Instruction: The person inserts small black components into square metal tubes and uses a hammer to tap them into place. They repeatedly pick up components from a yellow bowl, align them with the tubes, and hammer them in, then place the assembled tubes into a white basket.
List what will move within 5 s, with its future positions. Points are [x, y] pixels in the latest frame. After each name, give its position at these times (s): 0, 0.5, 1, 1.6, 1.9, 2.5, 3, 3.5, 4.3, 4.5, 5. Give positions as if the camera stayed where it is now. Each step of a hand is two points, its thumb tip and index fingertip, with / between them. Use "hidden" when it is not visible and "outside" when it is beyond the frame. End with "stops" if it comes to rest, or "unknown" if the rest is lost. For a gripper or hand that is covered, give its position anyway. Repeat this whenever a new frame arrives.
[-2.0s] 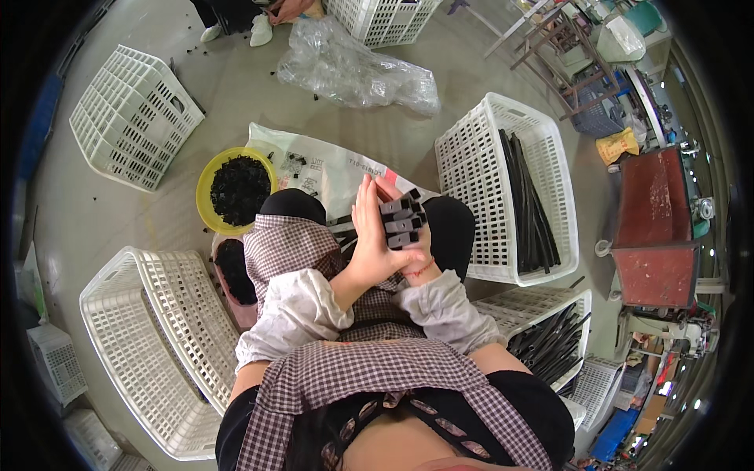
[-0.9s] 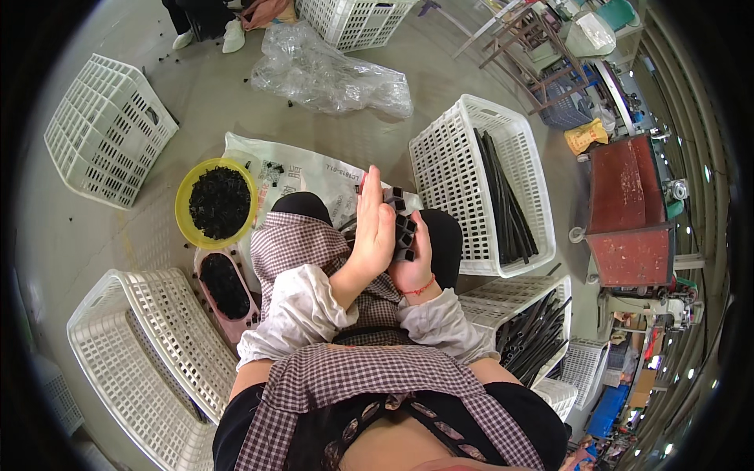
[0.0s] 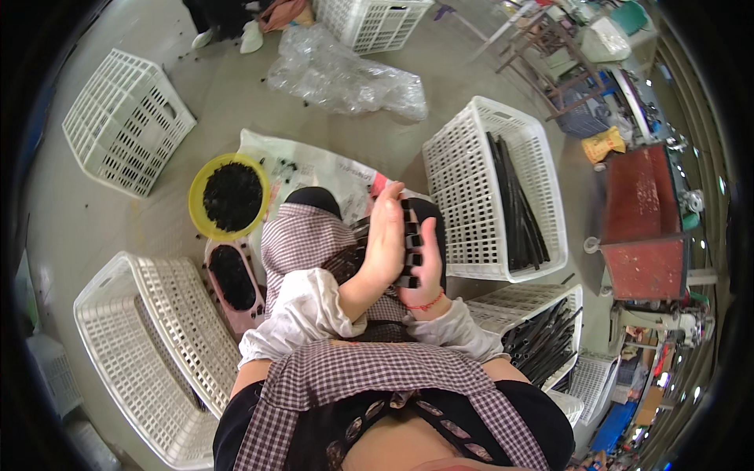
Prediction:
bundle of black square metal tubes: [409, 244] [415, 238] [401, 252] [409, 245] [404, 239] [383, 243] [369, 242] [369, 241] [346, 250] stops
ball-peen hammer: hidden hidden hidden hidden hidden hidden hidden hidden [416, 231] [416, 231] [391, 244]
handful of small black plastic inserts: hidden hidden hidden [240, 188] [235, 203] [214, 211] [209, 216] [202, 214] [241, 216] [237, 204] [262, 198]
left hand: [386, 203]/[398, 186] [410, 221]/[406, 198] [266, 202]/[267, 200] [256, 194]/[247, 180] [240, 200]/[234, 195] [205, 203]/[211, 199] [204, 201]/[209, 203] [189, 199]/[199, 194] [236, 192]/[248, 187] [234, 181]/[251, 179] [265, 172]/[273, 169]
right hand: [437, 221]/[399, 212] [407, 237]/[428, 194] [411, 260]/[438, 200] [416, 253]/[462, 201] [411, 242]/[455, 190] [383, 252]/[409, 192] [363, 252]/[385, 188] [357, 255]/[384, 191] [400, 230]/[399, 198] [404, 241]/[406, 240] [373, 274]/[378, 274]

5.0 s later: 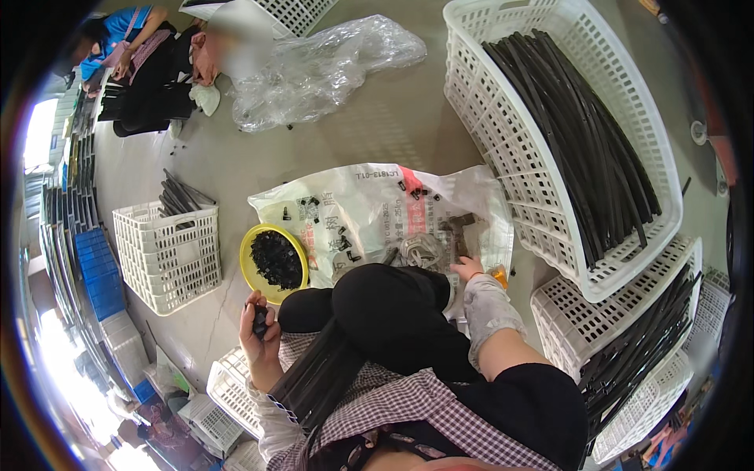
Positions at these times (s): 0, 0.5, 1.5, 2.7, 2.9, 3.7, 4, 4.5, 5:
bundle of black square metal tubes: [318, 374] [318, 374] [318, 392] [324, 402] stops
ball-peen hammer: [458, 226] [455, 220] [455, 314] outside [279, 420] [366, 429] [381, 426] [391, 420] [398, 418]
handful of small black plastic inserts: [260, 320] [263, 337] [262, 405] [292, 369] [297, 370] [320, 379] [334, 387] [343, 395] [355, 395]
left hand: [244, 306]/[254, 290] [247, 319]/[251, 305] [284, 400]/[271, 394] [277, 350]/[286, 344] [282, 349]/[292, 346] [328, 375]/[329, 362] [352, 387]/[345, 376] [350, 391]/[350, 383] [356, 394]/[354, 386]
right hand: [450, 266]/[458, 258] [454, 241]/[463, 228] [453, 317]/[457, 298] outside [309, 423]/[310, 401] [386, 430]/[387, 401] [400, 427]/[402, 397] [409, 421]/[410, 389] [414, 421]/[420, 388]

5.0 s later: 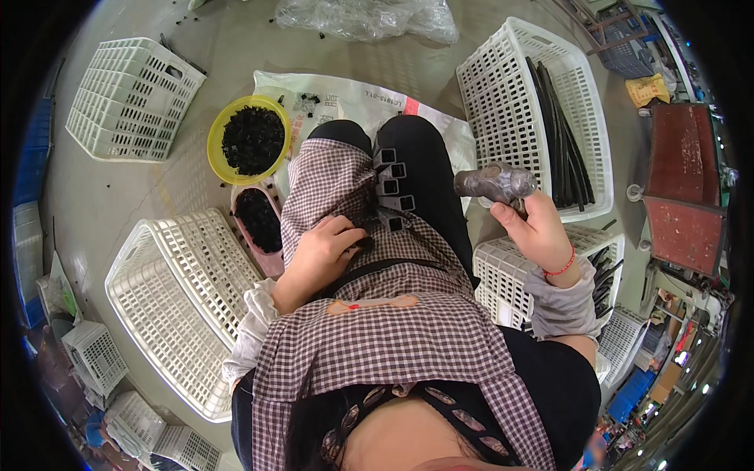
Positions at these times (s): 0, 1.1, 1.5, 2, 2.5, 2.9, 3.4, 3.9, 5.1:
ball-peen hammer: [495, 183] [490, 188] [492, 189] [490, 190] [491, 191] [490, 196] [490, 191] [491, 188] [468, 159]
small black plastic insert: hidden hidden hidden hidden [323, 220] [358, 170] [394, 147] [395, 150] [400, 146]
left hand: [356, 249]/[360, 234] [328, 225]/[333, 212] [329, 229]/[339, 216] [336, 225]/[331, 214] [332, 226]/[327, 208] [345, 180]/[350, 157] [373, 172]/[381, 143] [380, 168]/[381, 146] [397, 177]/[394, 142]
right hand: [490, 208]/[492, 179] [487, 211]/[486, 182] [489, 213]/[487, 186] [488, 214]/[487, 185] [488, 217]/[486, 188] [486, 221]/[488, 187] [487, 216]/[490, 190] [487, 214]/[491, 186] [469, 200]/[479, 140]

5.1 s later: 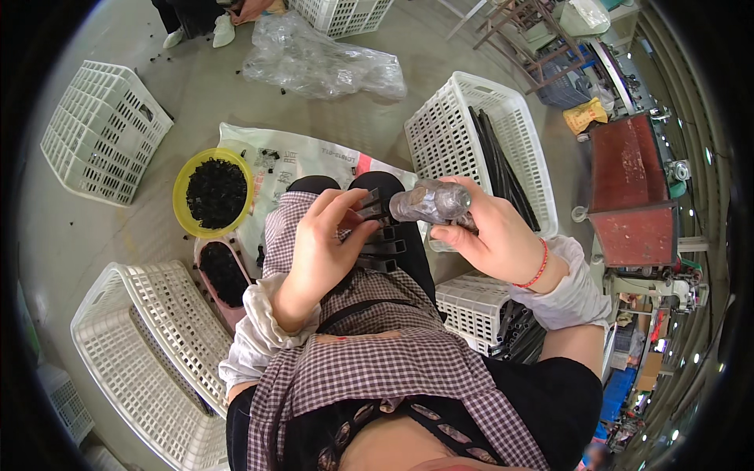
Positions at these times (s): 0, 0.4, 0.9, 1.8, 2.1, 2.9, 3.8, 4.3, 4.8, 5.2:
ball-peen hammer: [431, 203] [414, 201] [459, 198] [474, 230] [476, 233] [474, 231] [473, 232] [471, 234] [436, 189] [463, 220]
small black plastic insert: [375, 195] [381, 172] stops
left hand: [368, 224]/[365, 193] [342, 245]/[339, 226] [347, 279]/[350, 262] [304, 254]/[316, 242] [309, 238]/[319, 231] [365, 234]/[374, 207] [376, 234]/[381, 212] [348, 252]/[340, 224] [336, 287]/[339, 271] [328, 279]/[335, 267]
right hand: [434, 235]/[438, 186] [432, 228]/[432, 196] [458, 232]/[453, 195] [473, 252]/[469, 228] [475, 255]/[470, 228] [472, 250]/[470, 228] [470, 254]/[468, 230] [471, 264]/[472, 228] [436, 227]/[439, 192] [461, 249]/[457, 221]

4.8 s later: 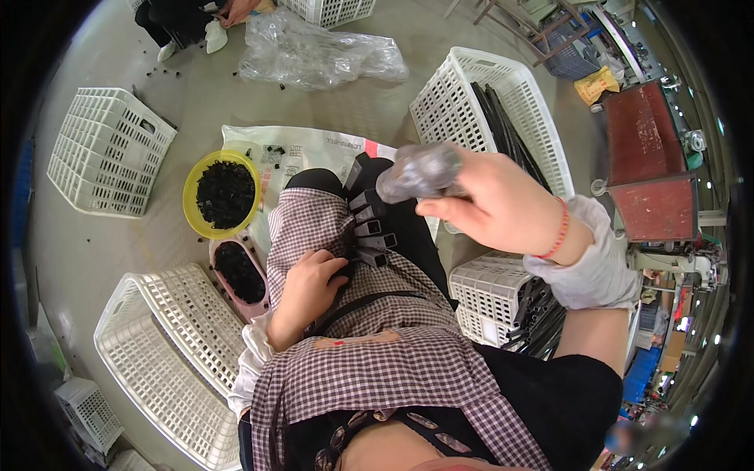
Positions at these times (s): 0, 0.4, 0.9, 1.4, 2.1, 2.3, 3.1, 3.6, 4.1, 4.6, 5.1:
ball-peen hammer: [421, 173] [458, 204] [473, 217] [476, 216] [469, 218] [461, 220] [421, 216] [433, 206] [424, 209] [423, 184] [472, 213]
small black plastic insert: hidden hidden [350, 224] [362, 224] [365, 230] [367, 226] [373, 226] [378, 226] [378, 226] hidden hidden
left hand: [341, 279]/[343, 263] [331, 272]/[336, 259] [336, 243]/[331, 230] [363, 233]/[364, 202] [363, 241]/[362, 200] [364, 243]/[355, 197] [369, 238]/[353, 194] [366, 246]/[345, 194] [358, 248]/[335, 194] [335, 263]/[333, 236] [346, 287]/[345, 273]
right hand: [422, 214]/[426, 176] [458, 236]/[453, 205] [471, 243]/[465, 213] [473, 245]/[466, 215] [466, 248]/[460, 217] [459, 253]/[454, 217] [422, 255]/[418, 212] [434, 247]/[428, 198] [430, 254]/[428, 212] [420, 234]/[419, 186] [466, 246]/[460, 211]

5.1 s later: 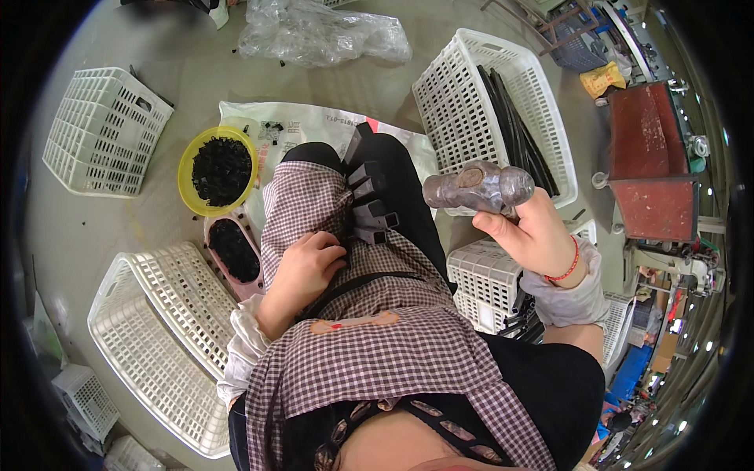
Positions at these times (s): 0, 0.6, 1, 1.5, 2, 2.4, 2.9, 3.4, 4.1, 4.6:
ball-peen hammer: [478, 188] [489, 199] [488, 199] [487, 198] [479, 205] [517, 238] [464, 185] [478, 198] [465, 207] [423, 212]
small black plastic insert: hidden [325, 244] [355, 222] hidden hidden hidden hidden hidden hidden hidden
left hand: [342, 264]/[342, 250] [321, 238]/[319, 236] [352, 233]/[361, 207] [386, 229]/[401, 197] [383, 236]/[384, 181] [340, 253]/[340, 235] [341, 254]/[342, 241] [368, 229]/[392, 205] [372, 230]/[400, 191] [338, 227]/[340, 176]
right hand: [472, 222]/[466, 185] [485, 226]/[480, 197] [484, 225]/[478, 197] [483, 225]/[479, 196] [473, 238]/[471, 201] [488, 269]/[497, 221] [456, 228]/[460, 180] [469, 238]/[468, 194] [461, 243]/[464, 202] [437, 240]/[457, 204]

